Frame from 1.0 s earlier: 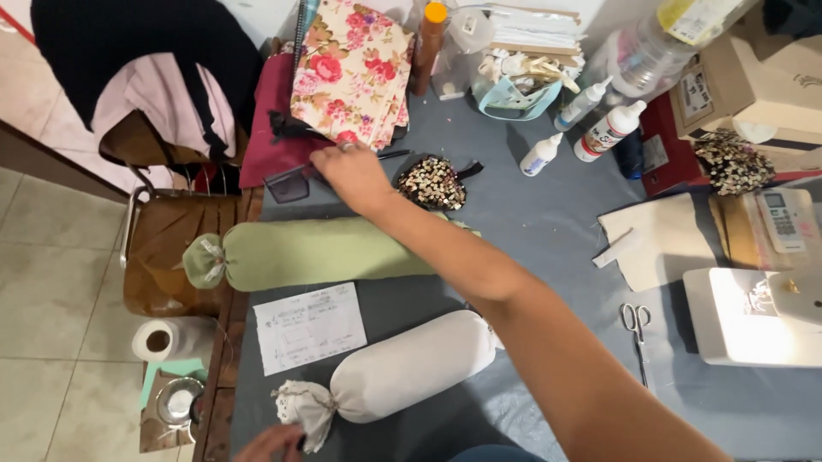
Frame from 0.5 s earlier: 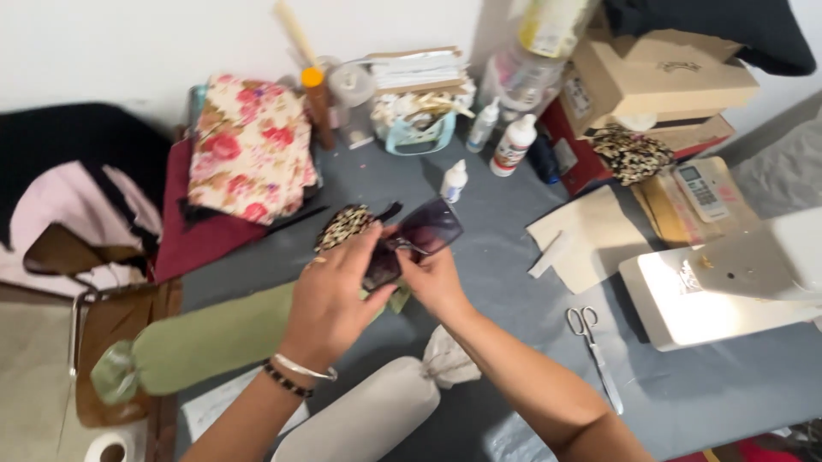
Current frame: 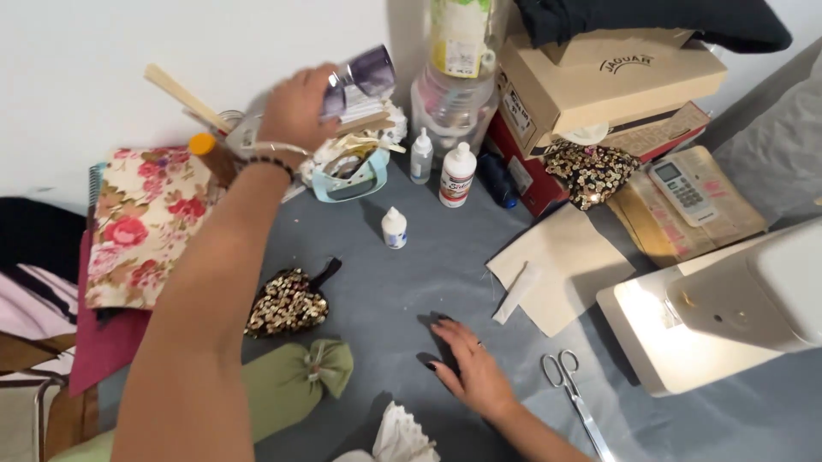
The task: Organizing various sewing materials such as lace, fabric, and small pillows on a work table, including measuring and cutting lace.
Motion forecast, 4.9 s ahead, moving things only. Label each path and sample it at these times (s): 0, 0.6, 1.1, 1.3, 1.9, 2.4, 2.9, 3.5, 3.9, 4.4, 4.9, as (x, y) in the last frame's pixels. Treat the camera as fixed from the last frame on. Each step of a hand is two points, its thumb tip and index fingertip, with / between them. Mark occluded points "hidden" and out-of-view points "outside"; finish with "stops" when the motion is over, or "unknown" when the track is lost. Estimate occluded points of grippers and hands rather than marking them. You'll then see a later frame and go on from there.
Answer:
dark sunglasses: (352, 83) (341, 76) (310, 86) (310, 86) (310, 86) (310, 86) hidden hidden hidden hidden hidden
folded floral fabric: (148, 228) (148, 228) (148, 228) (148, 228) (175, 215) (204, 213) (178, 214) (146, 246) stops
left hand: (334, 114)/(339, 71) (313, 102)/(326, 93) (368, 333)/(385, 310) outside (126, 224)/(111, 207) (174, 186)/(139, 189) (136, 181)/(86, 165) (157, 346)/(154, 318) (66, 402)/(80, 397) (194, 313)/(201, 299) (185, 346)/(179, 355)

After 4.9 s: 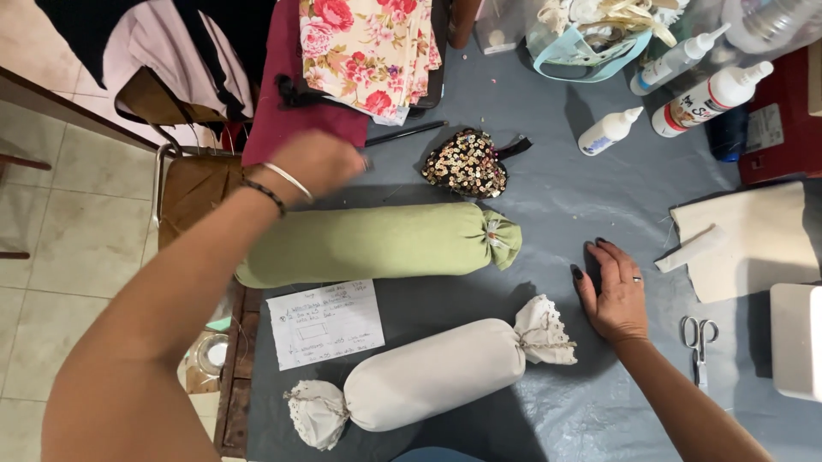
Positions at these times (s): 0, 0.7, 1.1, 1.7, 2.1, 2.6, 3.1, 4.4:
sequined heart ornament with black loop: (466, 163) (466, 163) (466, 163) (466, 163) (466, 163) (477, 166) (500, 80) (514, 95)
cream fabric piece: (745, 240) (745, 240) (745, 240) (745, 240) (745, 240) (745, 240) (745, 240) (689, 360)
small white fabric strip: (691, 249) (691, 249) (691, 249) (691, 249) (691, 249) (691, 249) (691, 249) outside
left hand: (359, 168)/(345, 173) (151, 208)/(137, 195) (383, 202)/(379, 191) (438, 145)/(427, 151) (433, 152)/(434, 151) (461, 203)/(461, 135) (471, 96)/(477, 61) (742, 369)/(785, 356)
right hand: (576, 274)/(589, 247) (570, 274)/(584, 247) (575, 272)/(587, 246) (574, 274)/(589, 248) (575, 275)/(589, 248) (572, 275)/(586, 250) (583, 271)/(596, 248) outside

